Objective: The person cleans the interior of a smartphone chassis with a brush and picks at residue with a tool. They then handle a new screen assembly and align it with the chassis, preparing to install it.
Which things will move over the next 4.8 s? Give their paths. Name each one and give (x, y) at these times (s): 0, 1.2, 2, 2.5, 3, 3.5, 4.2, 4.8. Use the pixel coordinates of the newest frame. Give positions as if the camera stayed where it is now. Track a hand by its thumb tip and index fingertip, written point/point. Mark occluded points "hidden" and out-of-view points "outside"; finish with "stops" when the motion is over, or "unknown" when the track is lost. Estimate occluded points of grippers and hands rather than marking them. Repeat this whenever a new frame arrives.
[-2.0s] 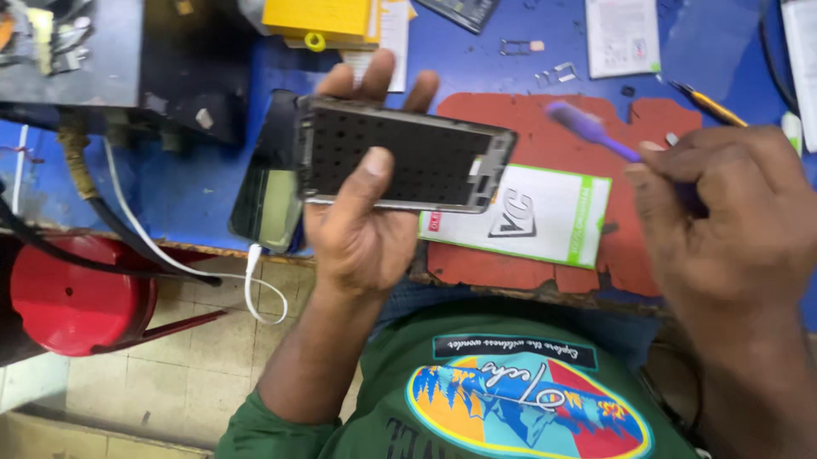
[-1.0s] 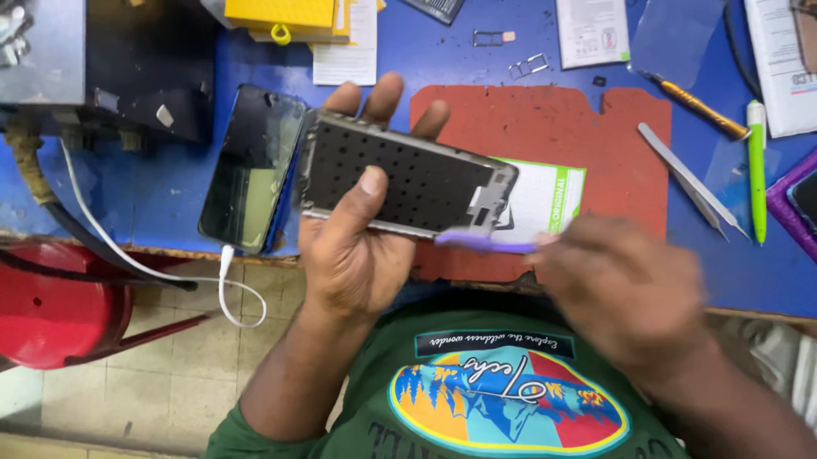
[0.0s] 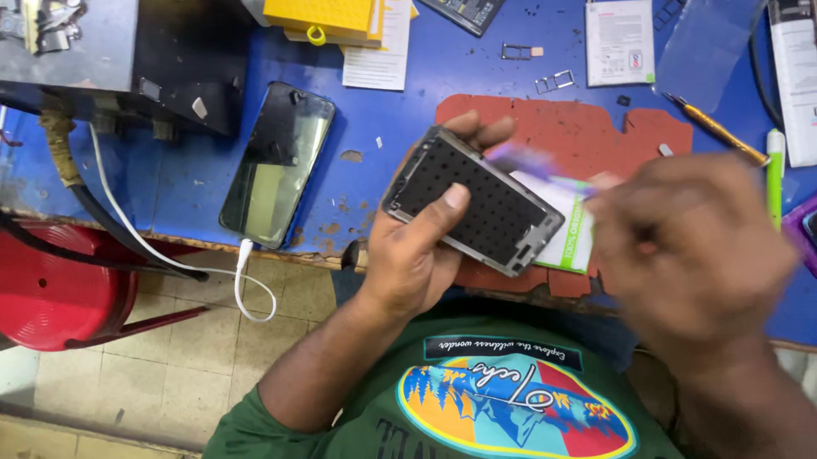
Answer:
smartphone chassis: (472, 201) (482, 175) (489, 143) (438, 141) (484, 158) (476, 154) (497, 182) (509, 180)
purple toothbrush: (574, 186) (631, 176) stops
left hand: (461, 194)/(469, 123) (439, 91)/(464, 52) (488, 176)/(461, 61) (417, 127)/(392, 38) (467, 148)/(448, 74) (465, 143)/(450, 69) (477, 170)/(446, 126) (485, 165)/(454, 127)
right hand: (600, 198)/(613, 196) (479, 247)/(497, 179) (475, 223)/(508, 151) (496, 255)/(516, 170) (506, 217)/(518, 188) (495, 206)/(504, 177) (511, 204)/(531, 178) (538, 197)/(555, 173)

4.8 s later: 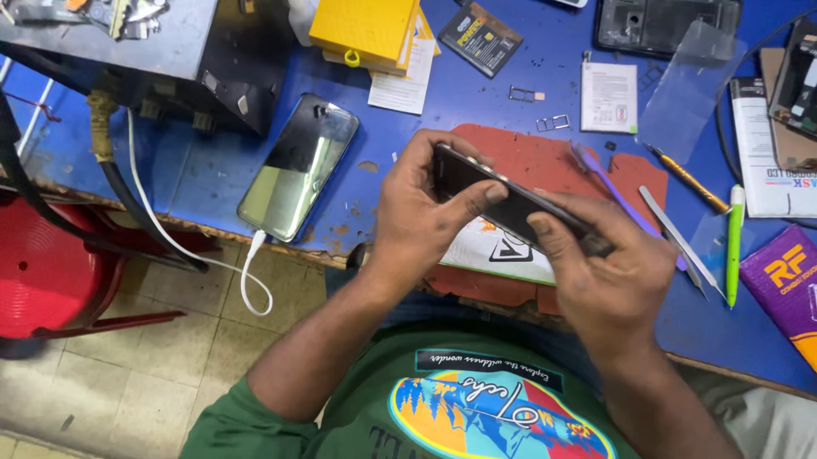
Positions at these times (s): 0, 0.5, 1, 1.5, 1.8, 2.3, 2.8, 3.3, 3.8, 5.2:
smartphone chassis: (517, 204) (522, 223) (514, 229) (505, 229) stops
new screen assembly: hidden hidden hidden hidden outside (180, 241) (480, 206) (618, 187) (672, 201) (571, 238)
left hand: (500, 187)/(475, 153) (478, 267)/(483, 139) (395, 247)/(359, 174) (126, 254)/(184, 190) (82, 290)/(59, 140) (257, 250)/(234, 146) (489, 258)/(505, 233) (559, 236)/(562, 207) (584, 250)/(588, 226) (540, 203)/(543, 205)
right hand: (542, 220)/(558, 200) (578, 218)/(562, 193) (530, 272)/(544, 201) (617, 250)/(615, 241) (595, 269)/(596, 259) (550, 264)/(550, 253) (521, 231)/(519, 202) (644, 212)/(630, 181) (649, 258)/(637, 191) (627, 276)/(545, 245)

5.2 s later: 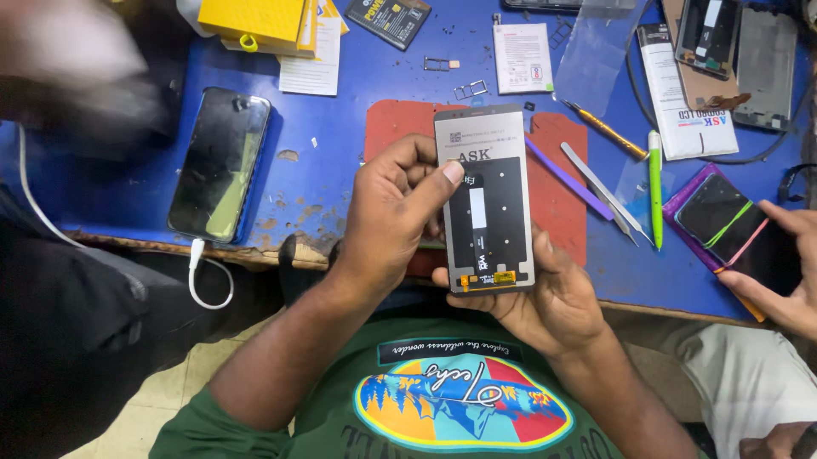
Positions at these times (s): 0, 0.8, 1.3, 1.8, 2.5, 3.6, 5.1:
smartphone chassis: (434, 201) (434, 201) (434, 201) (434, 201) (434, 201) (420, 206) (367, 215)
new screen assembly: (485, 200) (445, 206) (435, 208) (407, 191) (419, 205) (661, 177) (597, 236)
left hand: (453, 170)/(458, 171) (435, 239)/(447, 168) (440, 224)/(441, 172) (407, 207)/(409, 158) (428, 226)/(432, 174) (395, 249)/(364, 143) (283, 241)/(280, 118)
right hand: (550, 230)/(474, 212) (460, 268)/(534, 174) (455, 293)/(539, 173) (535, 249)/(598, 161) (459, 281)/(499, 190) (646, 249)/(680, 161) (548, 295)/(585, 197)

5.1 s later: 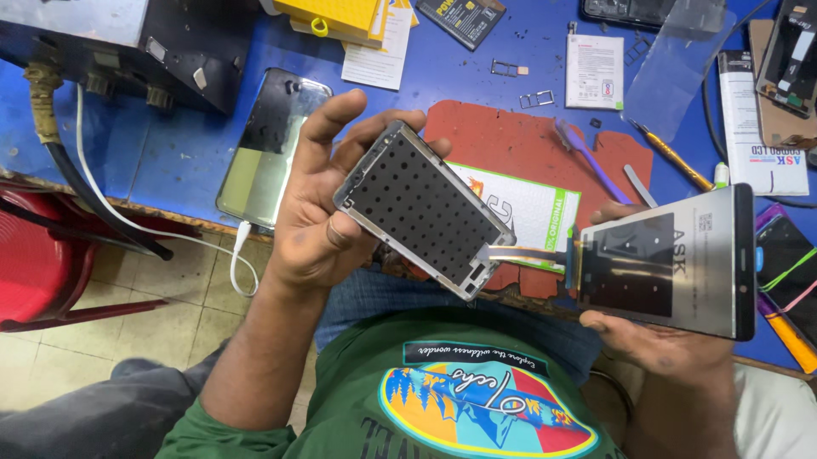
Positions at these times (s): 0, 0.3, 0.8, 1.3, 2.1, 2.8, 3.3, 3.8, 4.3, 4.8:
smartphone chassis: (424, 210) (430, 211) (464, 218) (461, 224) (450, 234) (458, 240) (454, 244) (460, 232) (461, 229) (446, 223)
new screen assembly: (664, 264) (616, 287) (599, 247) (582, 258) (469, 232) (465, 235) (459, 238) (460, 229) (456, 227) (446, 220)
left hand: (352, 227)/(356, 99) (369, 228)/(369, 107) (428, 264)/(422, 140) (431, 275)/(428, 145) (426, 275)/(421, 154) (422, 258)/(429, 153) (433, 216)/(442, 158) (413, 204)/(420, 146) (410, 193)/(410, 138) (401, 187)/(400, 139)
right hand: (593, 315)/(648, 221) (565, 316)/(633, 238) (527, 305)/(609, 214) (517, 308)/(590, 224) (480, 306)/(493, 238) (485, 289)/(481, 243) (470, 289)/(471, 247) (527, 272)/(521, 248) (523, 269)/(515, 251) (499, 275)/(500, 234)

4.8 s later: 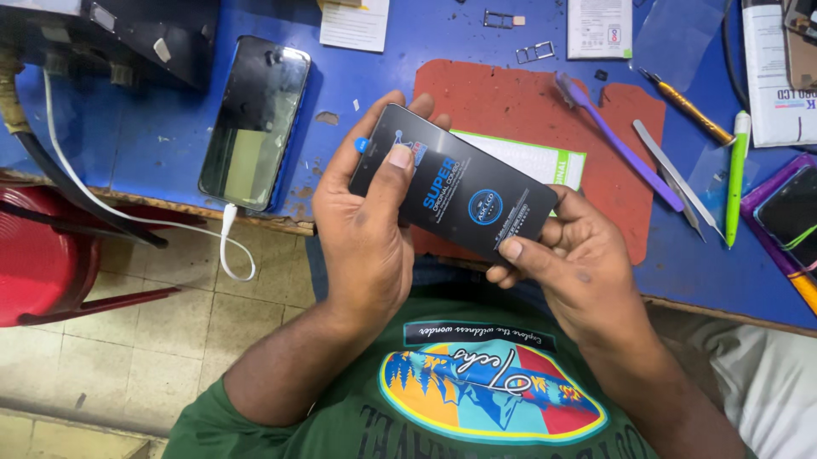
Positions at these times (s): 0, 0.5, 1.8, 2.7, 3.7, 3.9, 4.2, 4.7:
smartphone chassis: (452, 189) (452, 187) (448, 229) (478, 263) (479, 242) stops
left hand: (400, 150)/(397, 95) (400, 153)/(395, 97) (442, 225)/(477, 171) (460, 265)/(494, 167) (435, 206)/(496, 150) (430, 211)/(498, 142) (429, 213)/(494, 143) (433, 214)/(491, 143)
right hand: (511, 243)/(512, 198) (519, 235)/(510, 195) (466, 282)/(463, 265) (481, 259)/(485, 247) (466, 267)/(494, 212) (465, 263)/(513, 222) (467, 263)/(488, 236) (468, 262)/(474, 237)

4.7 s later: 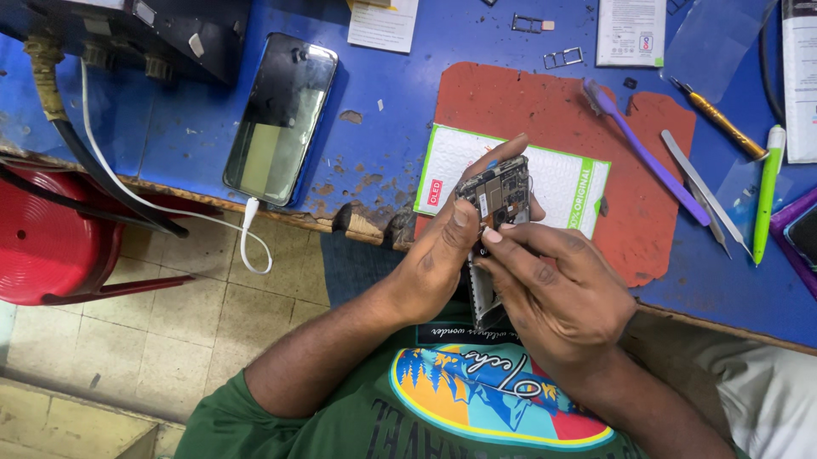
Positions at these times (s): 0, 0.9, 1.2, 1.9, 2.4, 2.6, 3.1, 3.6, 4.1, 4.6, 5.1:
smartphone chassis: (498, 240) (496, 244) (495, 244) (497, 245) (464, 224) (473, 226) (482, 229) (497, 209) (494, 213) (498, 223) (507, 215)
left hand: (457, 208)/(515, 142) (469, 219)/(513, 149) (474, 215)/(507, 142) (464, 212)/(510, 149) (392, 158)/(484, 111) (406, 167)/(498, 115) (430, 194)/(498, 131) (489, 227)/(494, 191) (483, 219)/(493, 194) (475, 218)/(494, 199) (482, 222)/(497, 206)
right hand: (487, 259)/(495, 234) (487, 265)/(492, 242) (490, 264)/(494, 240) (491, 266)/(482, 232) (525, 279)/(521, 215) (478, 298)/(470, 254) (480, 288)/(474, 265) (489, 268)/(485, 239) (493, 264)/(487, 233) (495, 270)/(488, 239) (494, 250)/(492, 227)

